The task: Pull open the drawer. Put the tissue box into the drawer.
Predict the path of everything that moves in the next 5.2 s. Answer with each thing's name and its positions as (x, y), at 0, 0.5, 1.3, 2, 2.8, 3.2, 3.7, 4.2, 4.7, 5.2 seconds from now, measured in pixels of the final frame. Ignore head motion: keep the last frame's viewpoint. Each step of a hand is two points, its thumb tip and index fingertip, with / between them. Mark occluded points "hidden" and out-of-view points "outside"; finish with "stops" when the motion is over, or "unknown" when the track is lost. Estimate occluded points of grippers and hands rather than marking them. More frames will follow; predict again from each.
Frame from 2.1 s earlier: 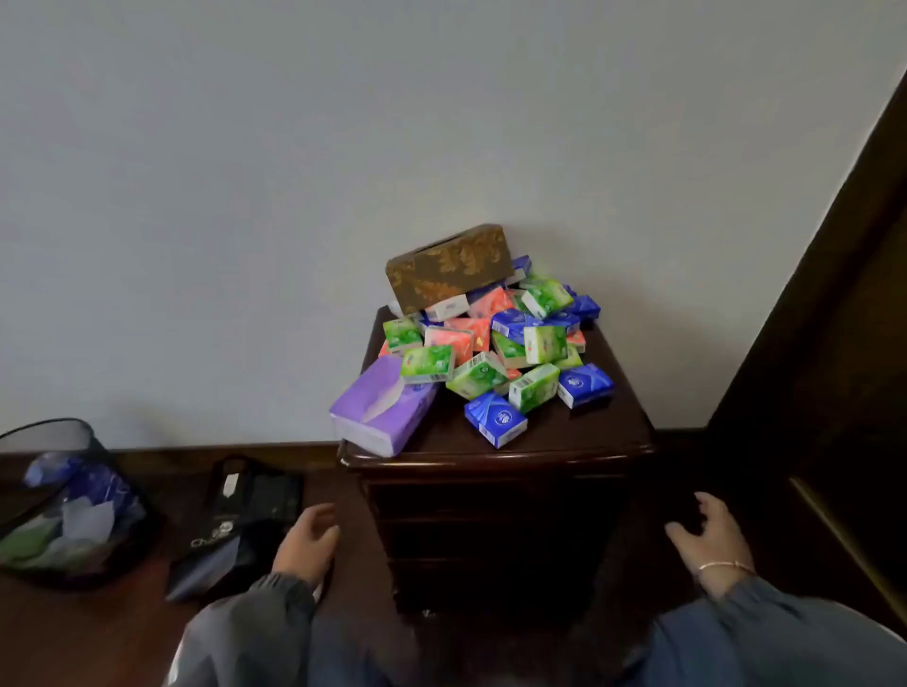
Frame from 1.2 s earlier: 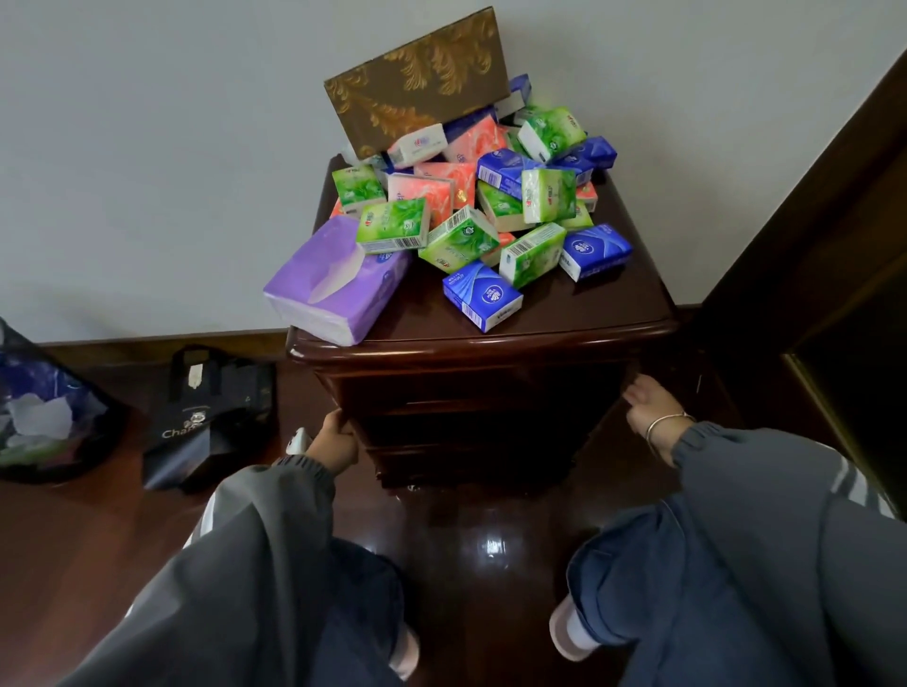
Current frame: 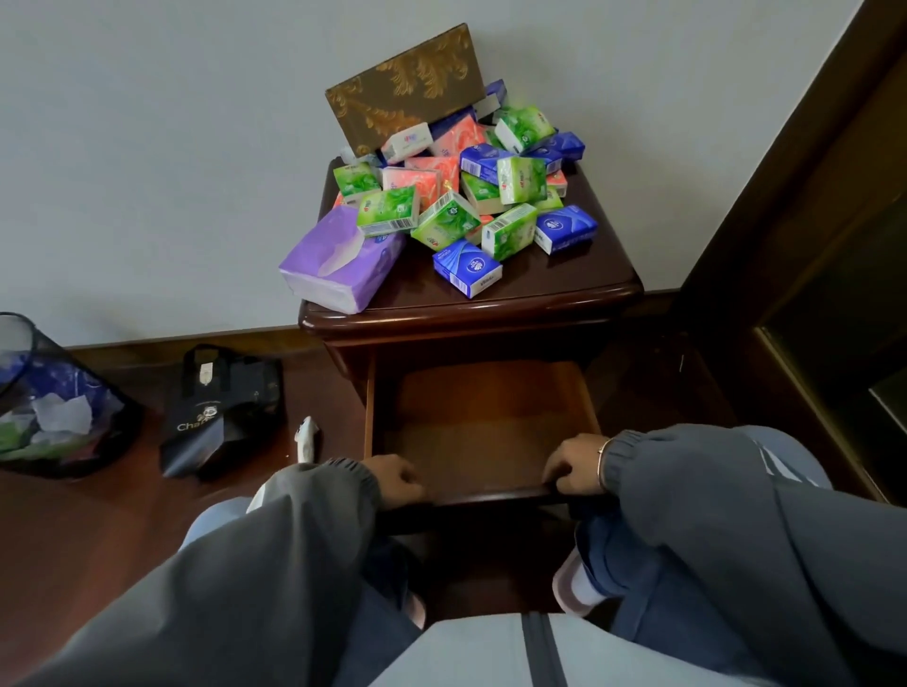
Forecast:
green tissue pack: (445, 221) (445, 221) (445, 221) (454, 194) (463, 259) hidden hidden hidden hidden hidden
green tissue pack: (509, 231) (509, 231) (509, 231) (501, 220) (483, 231) (452, 262) (423, 265) (417, 264) (410, 262) (401, 267)
blue tissue pack: (564, 228) (564, 228) (564, 228) (564, 228) (564, 228) (564, 228) (558, 223) (507, 233) (465, 246) (454, 258)
left hand: (430, 491)/(419, 486) (437, 523)/(426, 522) (463, 271)/(425, 259) (448, 193)/(427, 161) (454, 208)/(482, 213) (454, 218)/(490, 246) (425, 233)/(435, 244) (414, 237)/(430, 240) (405, 233)/(428, 242) (402, 240)/(423, 248)
right hand: (558, 483)/(542, 480) (568, 524)/(550, 521) (587, 230)/(591, 225) (504, 221)/(503, 190) (490, 211)/(502, 234) (458, 243)/(485, 245) (532, 228)/(587, 208) (494, 261)/(513, 210) (476, 280)/(446, 219) (481, 291)/(443, 233)

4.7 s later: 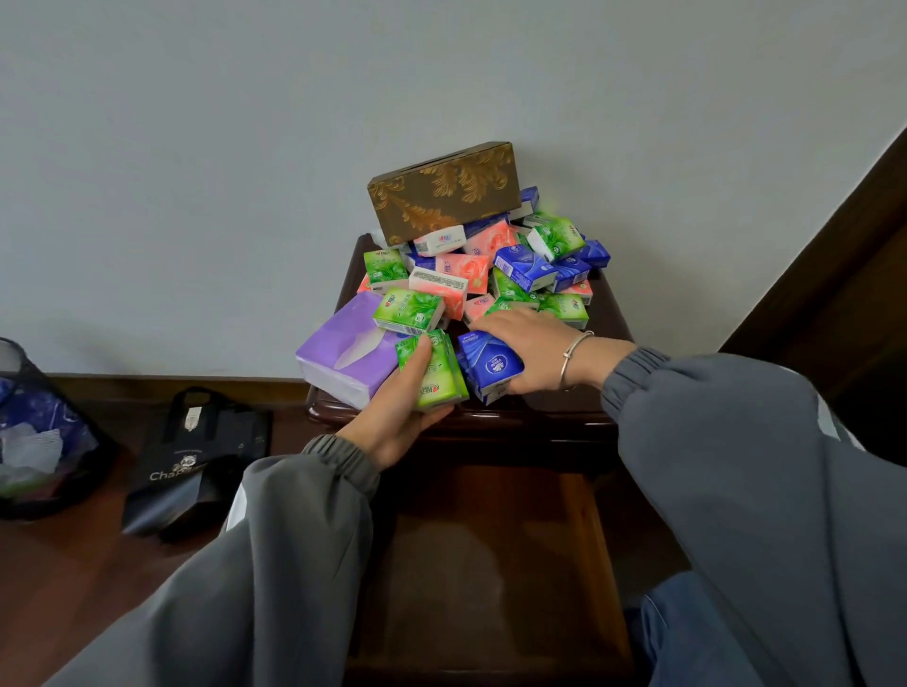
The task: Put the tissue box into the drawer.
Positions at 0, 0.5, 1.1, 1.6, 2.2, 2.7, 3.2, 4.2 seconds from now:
green tissue pack: (432, 368) (423, 377) (413, 442) (412, 579) (420, 599) (410, 612) (392, 624) (379, 616)
blue tissue pack: (490, 357) (476, 368) (537, 368) (483, 587) (482, 600) (486, 605) (433, 617) (420, 619)
blue tissue pack: (482, 385) (472, 388) (510, 369) hidden hidden hidden hidden hidden
left hand: (431, 338)/(452, 346) (428, 346)/(447, 353) (428, 404)/(442, 413) (437, 561)/(418, 571) (437, 583)/(404, 565) (422, 591)/(432, 571) (414, 599)/(416, 575) (465, 457)/(474, 438)
right hand: (496, 389)/(471, 321) (499, 399)/(466, 334) (506, 397)/(535, 322) (480, 634)/(478, 542) (489, 649)/(480, 561) (493, 596)/(503, 583) (445, 620)/(452, 617) (523, 477)/(511, 457)

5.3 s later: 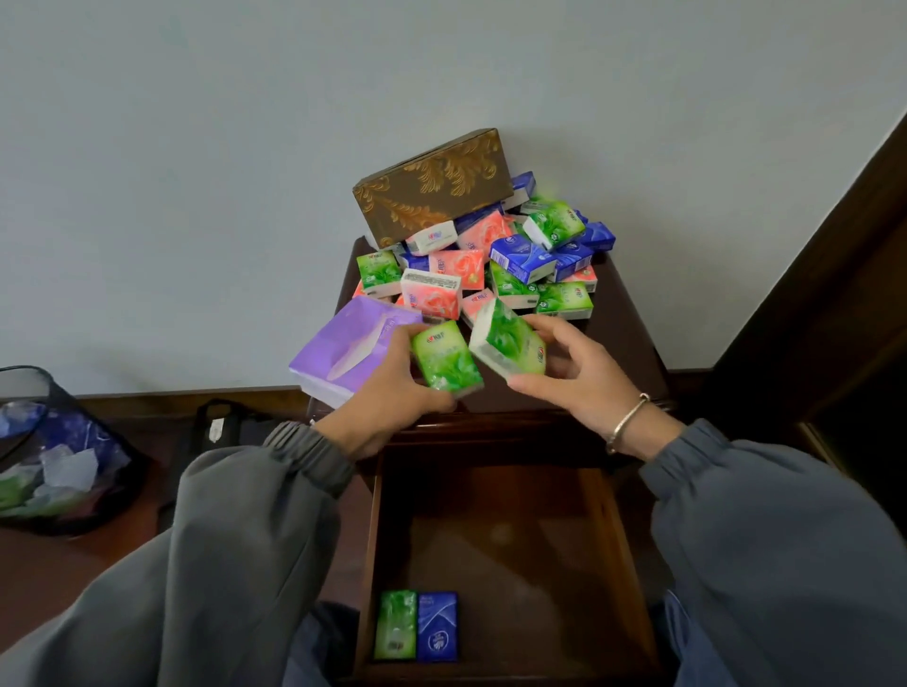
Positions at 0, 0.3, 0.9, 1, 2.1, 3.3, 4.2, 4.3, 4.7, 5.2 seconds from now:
green tissue pack: (446, 358) (466, 396) (483, 405) (484, 403) (490, 372) (489, 368) (487, 368) (488, 368) (484, 372) hidden
green tissue pack: (507, 340) (500, 410) (463, 383) (466, 376) (460, 363) (458, 361) (454, 361) (455, 361) (453, 364) (450, 586)
blue tissue pack: (522, 258) (522, 258) (522, 258) (522, 258) (526, 260) (549, 361) (541, 374) (541, 376) (530, 370) (527, 576)
blue tissue pack: (570, 261) (570, 261) (570, 261) (570, 261) hidden (559, 264) (546, 338) (543, 339) (548, 345) (538, 542)
left hand: (462, 400)/(434, 334) (461, 457)/(481, 365) (485, 371)/(493, 373) (484, 361)/(490, 363) (474, 351)/(487, 344) (468, 343)/(483, 339) (465, 343)/(480, 337) (465, 344)/(480, 338) (467, 351)/(478, 340) (469, 574)/(439, 558)
right hand: (506, 385)/(514, 320) (523, 420)/(483, 368) (539, 346)/(539, 314) (574, 301)/(580, 288) (517, 280)/(549, 245) (535, 272)/(579, 257) (538, 371)/(538, 307) (529, 380)/(541, 327) (536, 375)/(555, 344) (524, 579)/(543, 542)

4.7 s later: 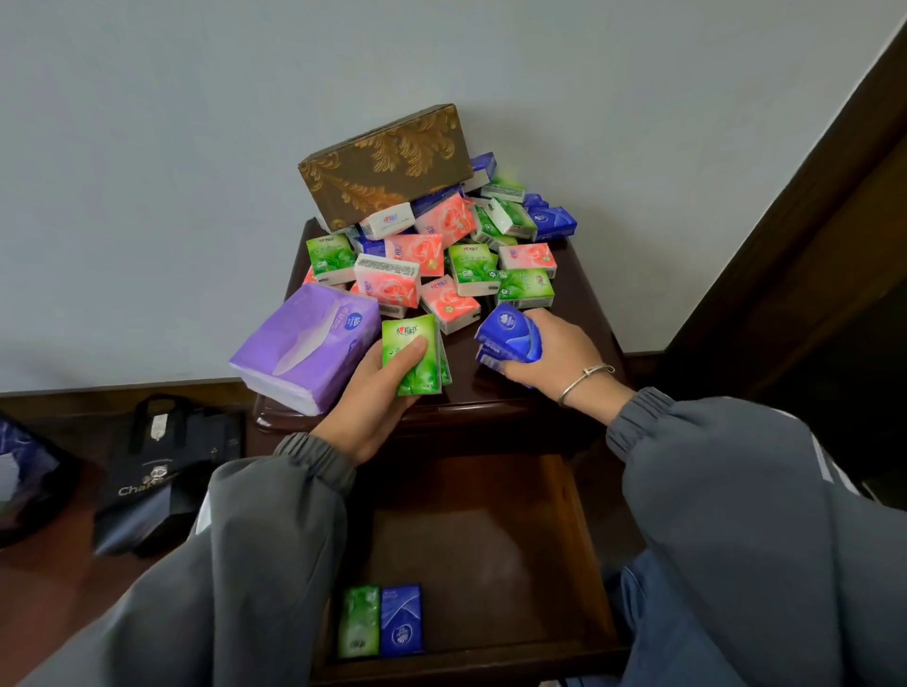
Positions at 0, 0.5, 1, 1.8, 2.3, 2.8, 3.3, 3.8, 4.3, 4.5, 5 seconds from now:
green tissue pack: (411, 356) (412, 581) (469, 610) (446, 614) (458, 616) (453, 614) (441, 615) stops
blue tissue pack: (490, 360) (489, 566) (495, 594) (502, 632) hidden hidden hidden hidden hidden hidden hidden
blue tissue pack: (509, 334) (501, 532) (504, 566) (506, 590) (499, 605) (499, 607) (485, 610) stops
left hand: (426, 342)/(438, 330) (431, 568)/(400, 553) (480, 593)/(446, 565) (446, 605)/(438, 569) (460, 605)/(466, 567) (444, 611)/(438, 572) (416, 604)/(406, 563) (417, 628)/(408, 571) (447, 620)/(448, 572) (446, 617)/(445, 567) unknown
right hand: (496, 365)/(515, 333) (486, 569)/(505, 531) (493, 606)/(517, 560) (497, 585)/(501, 561) (488, 595)/(496, 579) (504, 615)/(507, 582) (483, 615)/(487, 581) (479, 615)/(479, 564) (485, 602)/(484, 575) (490, 615)/(486, 578) (498, 614)/(494, 577)

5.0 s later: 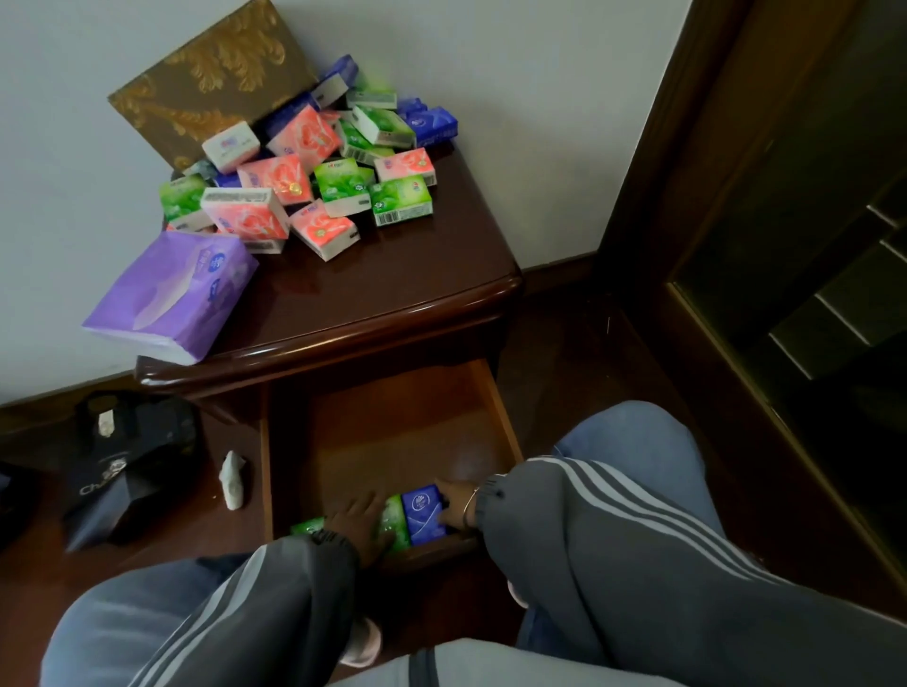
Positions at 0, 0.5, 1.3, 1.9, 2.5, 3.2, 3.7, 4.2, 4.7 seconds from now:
green tissue pack: (401, 200) (401, 200) (401, 198) (420, 220) (439, 233) (351, 274) (192, 303) (192, 298) (200, 296)
green tissue pack: (343, 186) (343, 186) (343, 186) (350, 173) (357, 211) (324, 306) hidden hidden hidden
pink tissue pack: (245, 214) (245, 214) (245, 214) (245, 214) (245, 214) (245, 214) (233, 216) (310, 221) (307, 225)
pink tissue pack: (325, 229) (325, 229) (325, 229) (325, 229) (325, 229) (325, 229) (325, 229) (325, 229) (313, 254)
right hand: (439, 513)/(436, 484) (431, 486)/(435, 471) (392, 219)/(409, 173) (411, 236)/(427, 211) (429, 255)/(449, 216) (357, 299)/(305, 222) (226, 243)/(259, 212) (315, 217)/(338, 225) (287, 233)/(318, 230)

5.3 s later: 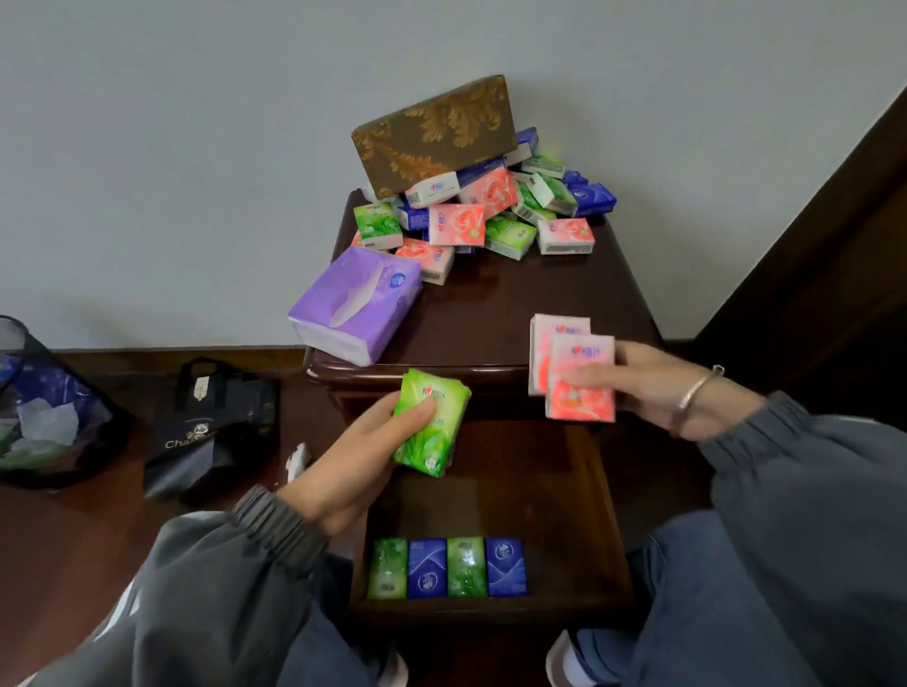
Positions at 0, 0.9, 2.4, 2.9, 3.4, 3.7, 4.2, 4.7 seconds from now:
green tissue pack: (431, 421) (433, 493) (542, 504) (582, 556) (585, 567) (584, 569) (584, 558) (584, 558)
pink tissue pack: (581, 377) (550, 570) stops
left hand: (436, 402)/(449, 398) (437, 478)/(438, 484) (476, 487)/(450, 455) (387, 497)/(351, 477) (392, 500)/(358, 483) (392, 502)/(368, 488) (412, 461)/(392, 430) (364, 210)/(360, 218)
right hand: (565, 380)/(554, 364) (536, 570)/(547, 545) (541, 493)/(544, 484) (579, 537)/(590, 514) (585, 534)/(579, 522) (584, 556)/(581, 543) (526, 453)/(511, 438) (460, 223)/(478, 176)

